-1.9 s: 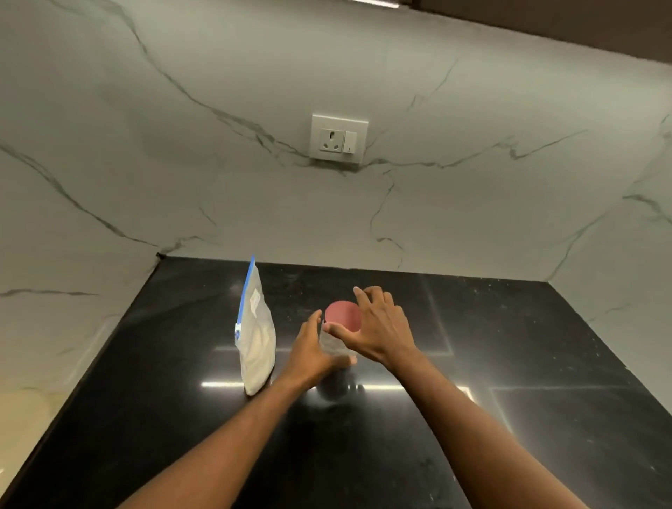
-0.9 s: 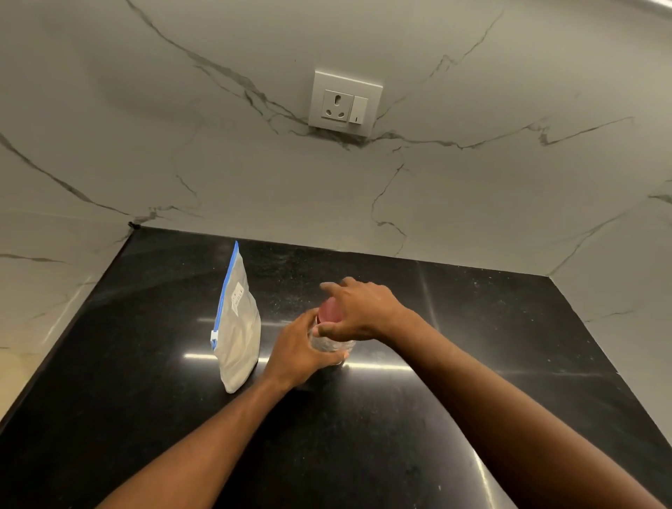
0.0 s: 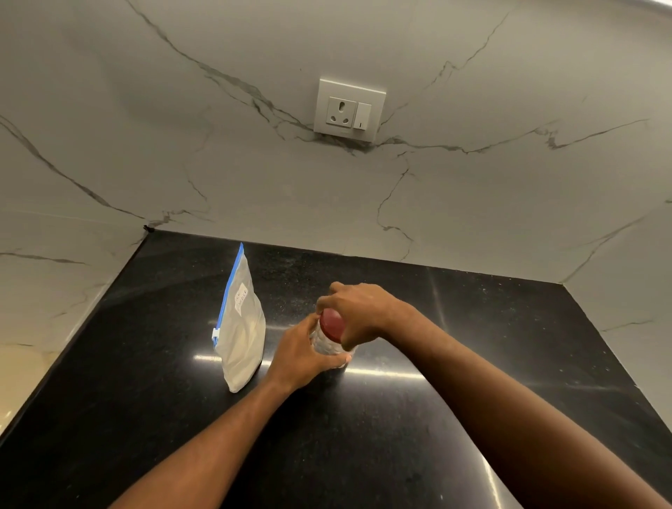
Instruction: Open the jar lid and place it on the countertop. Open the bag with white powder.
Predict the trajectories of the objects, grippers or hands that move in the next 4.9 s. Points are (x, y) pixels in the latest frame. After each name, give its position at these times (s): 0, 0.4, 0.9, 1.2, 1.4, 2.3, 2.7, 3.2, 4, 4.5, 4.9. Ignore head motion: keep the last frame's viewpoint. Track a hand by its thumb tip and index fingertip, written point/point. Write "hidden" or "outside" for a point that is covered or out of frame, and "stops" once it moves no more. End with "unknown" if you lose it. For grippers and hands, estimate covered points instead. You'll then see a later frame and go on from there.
red jar lid: (334, 322) (376, 297) (388, 349) stops
translucent bag with blue zipper: (240, 323) (240, 323) (240, 323) (240, 323) (240, 323) (236, 337) (239, 331) (237, 329) (243, 338) (243, 329) (242, 339)
left hand: (352, 357)/(331, 312) (351, 358)/(333, 316) (353, 358)/(332, 315) (341, 359)/(312, 312) (303, 355)/(303, 343) (208, 352)/(200, 341) (204, 355)/(197, 344) (209, 288)/(211, 291) (234, 302)/(240, 293) (230, 281)/(234, 274) (273, 263)/(262, 293)
right hand: (337, 343)/(317, 305) (362, 321)/(369, 277) (370, 366)/(390, 362) (375, 337)/(387, 337) (335, 299)/(337, 296) (219, 320)/(195, 316) (251, 263)/(239, 258) (255, 256)/(255, 267) (252, 286)/(244, 297) (265, 286)/(266, 296) (261, 290)/(253, 294)

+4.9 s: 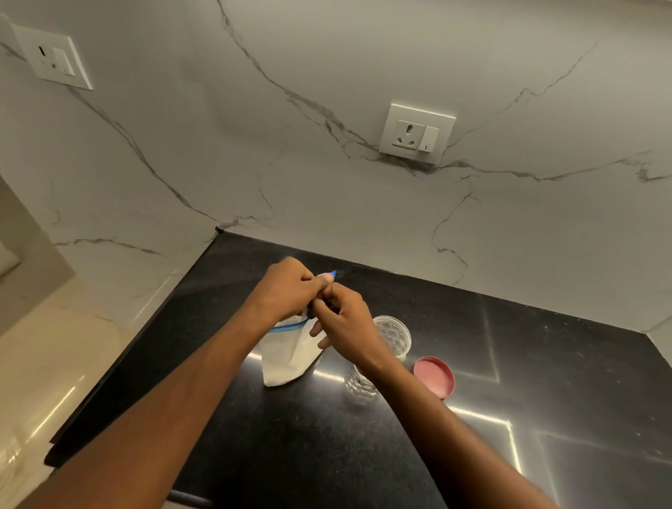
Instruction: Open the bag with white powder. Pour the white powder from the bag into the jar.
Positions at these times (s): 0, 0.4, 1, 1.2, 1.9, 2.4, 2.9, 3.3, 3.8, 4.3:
translucent bag with blue zipper: (292, 341) (343, 271) (461, 273) (474, 286) (479, 321) (465, 317) (459, 310) (456, 309) stops
left hand: (330, 273)/(316, 300) (368, 220)/(356, 240) (497, 214)/(483, 235) (506, 227)/(497, 248) (421, 286)/(427, 292) (396, 289)/(403, 290) (391, 288)/(399, 282) (390, 289)/(397, 283) (385, 291)/(392, 288) (384, 295)/(391, 294)
right hand: (317, 297)/(308, 300) (391, 256)/(387, 258) (496, 302)/(486, 309) (521, 318)/(509, 318) (567, 306)/(556, 316) (551, 287)/(542, 298) (541, 276)/(535, 288) (532, 270)/(529, 279) (529, 264)/(526, 274) (525, 261)/(523, 275)

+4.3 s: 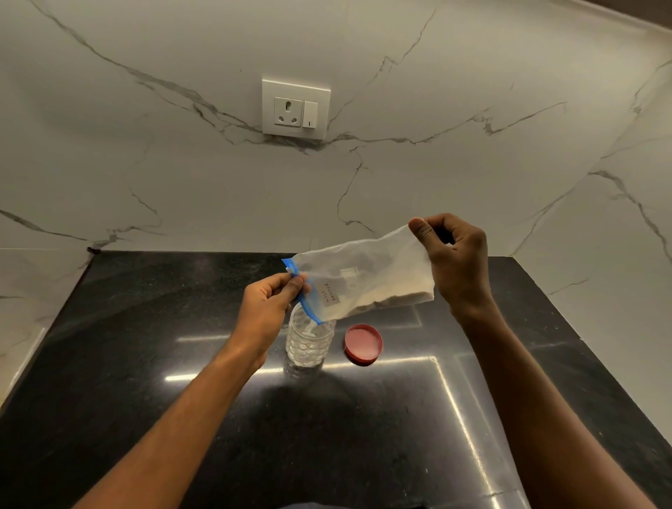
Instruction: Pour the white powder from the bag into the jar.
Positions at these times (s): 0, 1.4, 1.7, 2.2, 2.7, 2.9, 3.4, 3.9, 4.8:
right hand: (413, 220)/(414, 233) (409, 215)/(412, 228) (409, 215)/(413, 227) (406, 212)/(411, 224) (405, 210)/(412, 221) (406, 208)/(412, 219) (405, 209)/(412, 220) (404, 210)/(408, 223) (397, 201)/(401, 213)

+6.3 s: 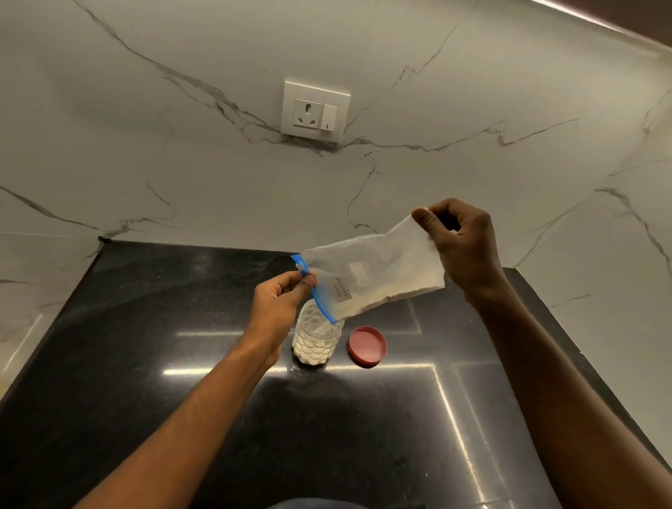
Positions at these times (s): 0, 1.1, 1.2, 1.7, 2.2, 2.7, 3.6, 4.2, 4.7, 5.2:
left hand: (309, 281)/(312, 273) (308, 279)/(311, 271) (307, 279)/(309, 270) (310, 279)/(311, 271) (310, 289)/(299, 281) (397, 242)/(393, 248) (306, 281)/(300, 267) stops
right hand: (416, 210)/(420, 219) (413, 207)/(415, 218) (412, 208)/(415, 219) (413, 208)/(415, 218) (414, 216)/(417, 229) (409, 243)/(424, 231) (413, 275)/(408, 276) (414, 271)/(410, 271) (416, 269)/(413, 274) (409, 271)/(412, 279)

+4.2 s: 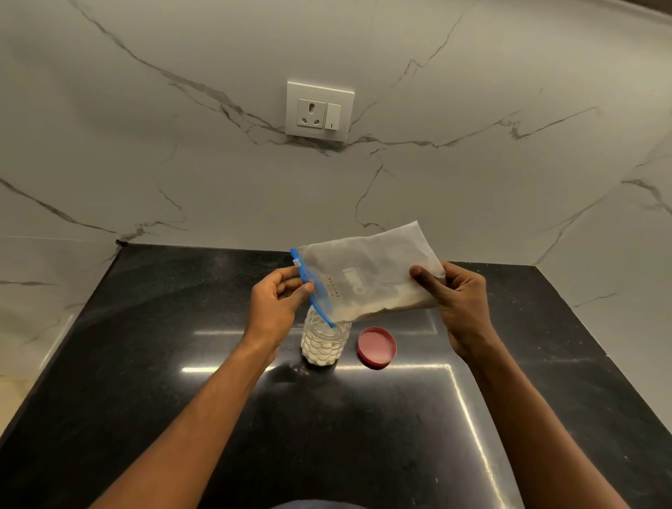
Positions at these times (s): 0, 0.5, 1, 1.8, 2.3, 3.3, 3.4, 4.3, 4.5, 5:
translucent bag with blue zipper: (366, 274) (369, 274) (365, 276) (363, 276) (360, 276) (356, 266) (357, 267) (345, 271) (338, 275) (335, 273)
left hand: (309, 286)/(304, 268) (310, 286)/(304, 268) (309, 287)/(304, 268) (310, 287)/(305, 269) (309, 288)/(304, 272) (306, 289)/(301, 274) (306, 290)/(301, 274) (299, 296)/(295, 285) (298, 298)/(295, 286) (297, 299)/(291, 289)
right hand: (419, 272)/(415, 272) (420, 270)/(418, 275) (412, 272)/(417, 280) (415, 272)/(413, 272) (412, 269)/(411, 270) (405, 254)/(401, 257) (404, 256)/(403, 259) (408, 277)/(404, 271) (398, 280)/(399, 273) (397, 269)/(391, 260)

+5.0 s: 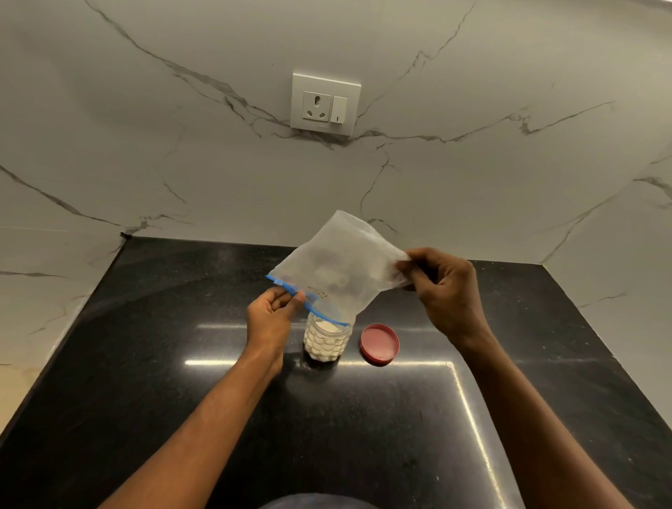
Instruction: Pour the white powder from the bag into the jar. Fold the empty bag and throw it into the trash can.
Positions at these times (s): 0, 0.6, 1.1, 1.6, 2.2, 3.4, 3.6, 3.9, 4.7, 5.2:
translucent bag with blue zipper: (339, 269) (337, 295) (354, 270) (350, 267) (351, 276) (364, 249) (338, 272) (326, 298) (335, 308) (350, 308)
left hand: (301, 294)/(295, 284) (305, 301)/(304, 289) (303, 292)/(294, 276) (305, 289)/(300, 274) (305, 288)/(298, 272) (311, 206)/(315, 210) (332, 206)/(334, 204) (355, 242)/(356, 242) (341, 245)/(340, 250) (313, 244)/(314, 245)
right hand: (403, 266)/(397, 256) (357, 293)/(358, 283) (393, 280)/(399, 274) (400, 269)/(399, 267) (408, 271)/(409, 264) (404, 293)/(410, 282) (388, 318)/(414, 274) (393, 256)/(392, 239) (399, 251)/(391, 252) (415, 249)/(406, 250)

